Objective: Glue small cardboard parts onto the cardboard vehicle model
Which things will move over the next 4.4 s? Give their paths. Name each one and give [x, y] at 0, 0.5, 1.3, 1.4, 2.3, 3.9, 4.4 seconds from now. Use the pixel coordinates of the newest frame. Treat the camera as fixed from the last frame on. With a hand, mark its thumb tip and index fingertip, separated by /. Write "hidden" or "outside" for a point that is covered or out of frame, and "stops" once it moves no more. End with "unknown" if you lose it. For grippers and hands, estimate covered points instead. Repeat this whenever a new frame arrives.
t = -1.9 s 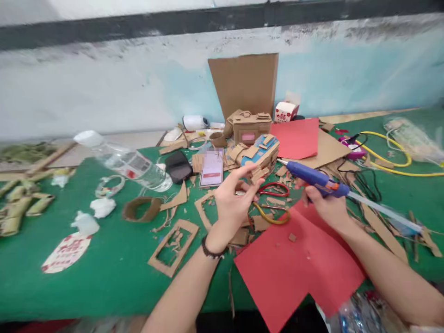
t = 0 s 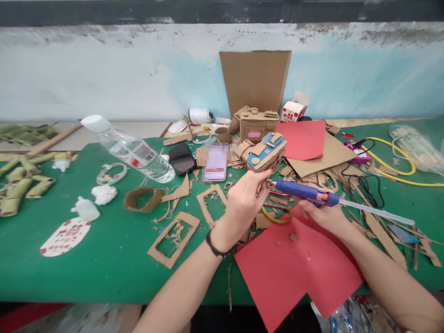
blue hot glue gun: [307, 192] [306, 193] [307, 192] [307, 192] [308, 191] [327, 174] [333, 141]
right hand: [293, 201]/[298, 201] [293, 200]/[298, 201] [293, 200]/[303, 204] [293, 201]/[303, 204] [294, 199]/[306, 204] [313, 183]/[308, 179] [337, 157]/[335, 143]

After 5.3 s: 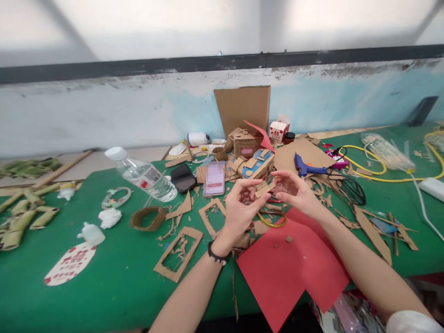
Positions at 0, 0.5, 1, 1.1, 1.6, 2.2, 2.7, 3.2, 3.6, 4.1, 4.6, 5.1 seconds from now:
small cardboard piece: [265, 190] [272, 195] stops
left hand: [271, 193]/[261, 183] [280, 199]/[270, 190] [280, 202]/[273, 192] [280, 201]/[274, 191] [279, 201]/[274, 192] [278, 202]/[275, 193] [279, 201]/[276, 193] [279, 202]/[272, 192] [279, 202]/[272, 192] stops
right hand: [274, 197]/[271, 176] [280, 196]/[278, 187] [281, 196]/[280, 195] [280, 196]/[280, 195] [280, 195]/[278, 194] [280, 195]/[278, 194] [280, 196]/[277, 195] [278, 196]/[276, 196] [278, 197]/[277, 195] [280, 197]/[280, 189] [278, 197]/[275, 190] [279, 198]/[274, 192]

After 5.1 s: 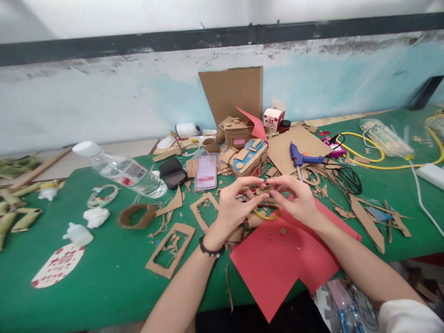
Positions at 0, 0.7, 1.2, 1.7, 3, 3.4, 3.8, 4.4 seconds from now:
left hand: [269, 197]/[261, 182] [270, 200]/[260, 179] [269, 196]/[260, 185] [267, 195]/[264, 189] [264, 196]/[260, 194] [264, 195]/[259, 182] [265, 191]/[262, 186] [268, 193]/[265, 180]

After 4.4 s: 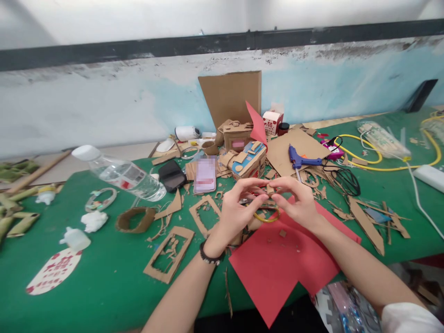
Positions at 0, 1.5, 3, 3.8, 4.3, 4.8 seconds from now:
small cardboard piece: [268, 190] [270, 188] [272, 185] [285, 168] [283, 169] [281, 170]
left hand: [267, 195]/[264, 183] [263, 188]/[256, 191] [264, 187]/[270, 187] [230, 175]/[237, 181] [242, 190]/[237, 177] [242, 189]/[238, 180]
right hand: [271, 197]/[269, 187] [273, 193]/[270, 186] [274, 188]/[271, 181] [286, 170]/[284, 166] [284, 171]/[282, 167] [283, 172]/[281, 168]

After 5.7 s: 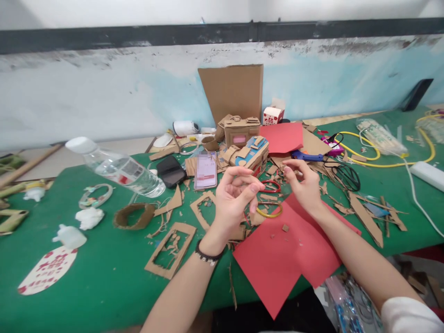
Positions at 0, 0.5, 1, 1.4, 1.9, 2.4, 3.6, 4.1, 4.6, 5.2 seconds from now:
small cardboard piece: [284, 166] [273, 176] [271, 180] stops
left hand: [258, 184]/[248, 177] [268, 179]/[264, 175] [272, 185]/[271, 176] [270, 189]/[272, 183] [268, 189]/[272, 185] [268, 188]/[271, 187] [272, 185]/[271, 174] [272, 182]/[267, 174] [273, 185]/[270, 178] [271, 186]/[270, 179]
right hand: [284, 168]/[282, 164] [275, 182]/[273, 173] [274, 186]/[271, 178] [275, 187]/[271, 183] [273, 188]/[271, 182] [273, 187]/[270, 184] [275, 184]/[271, 178] [272, 187]/[271, 176] [274, 185]/[272, 181] [276, 184]/[272, 182]

